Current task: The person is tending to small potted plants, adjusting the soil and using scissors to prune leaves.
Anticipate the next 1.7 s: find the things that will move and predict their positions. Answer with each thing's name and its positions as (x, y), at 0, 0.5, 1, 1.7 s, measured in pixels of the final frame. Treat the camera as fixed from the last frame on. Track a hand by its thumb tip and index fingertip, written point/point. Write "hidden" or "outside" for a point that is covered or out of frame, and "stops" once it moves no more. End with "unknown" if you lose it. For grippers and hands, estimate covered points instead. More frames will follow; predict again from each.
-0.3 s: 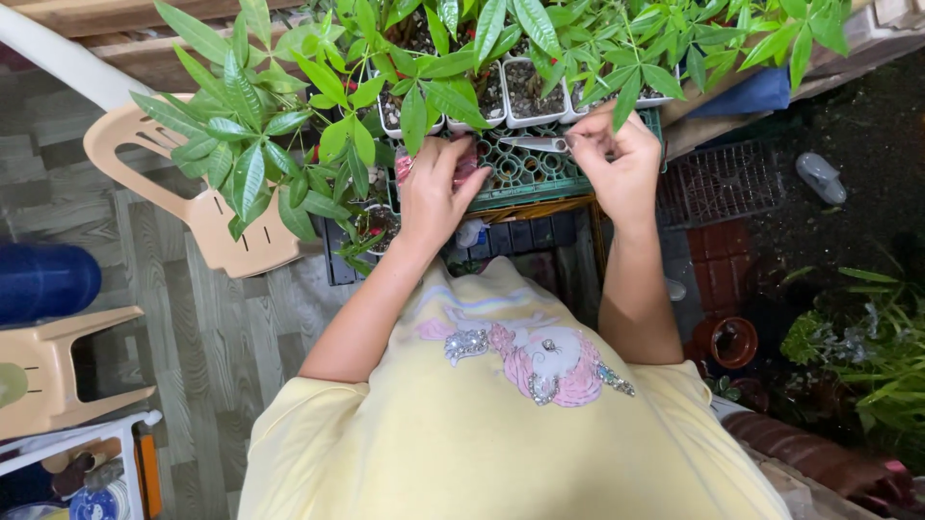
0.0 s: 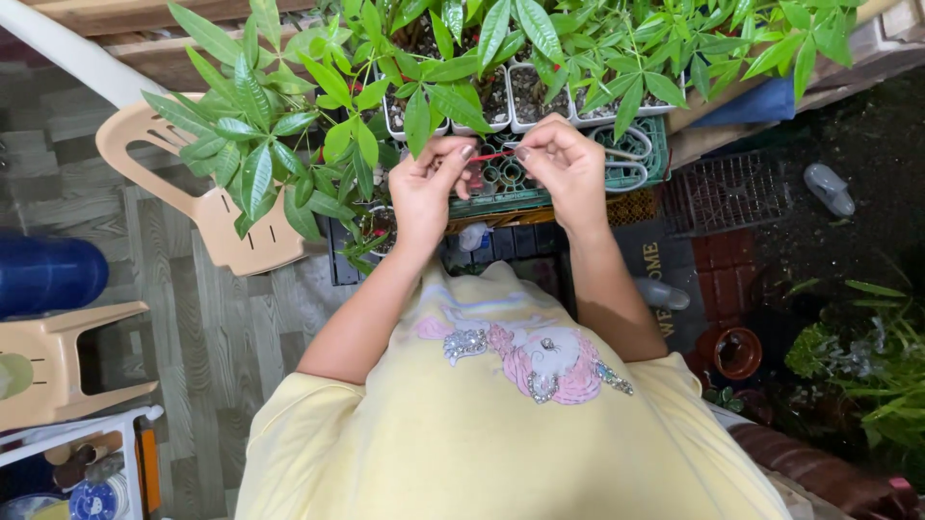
red twist tie: (491, 156) (538, 128) (515, 147) (501, 124)
small money tree in white square pot: (415, 114) (415, 114) (436, 111) (446, 162)
left hand: (464, 154)/(468, 144) (437, 125)/(410, 105) (425, 73)/(409, 50) (430, 106)/(416, 94)
right hand: (519, 151)/(522, 150) (527, 129)/(525, 127) (514, 145)/(516, 147) (498, 121)/(498, 120)

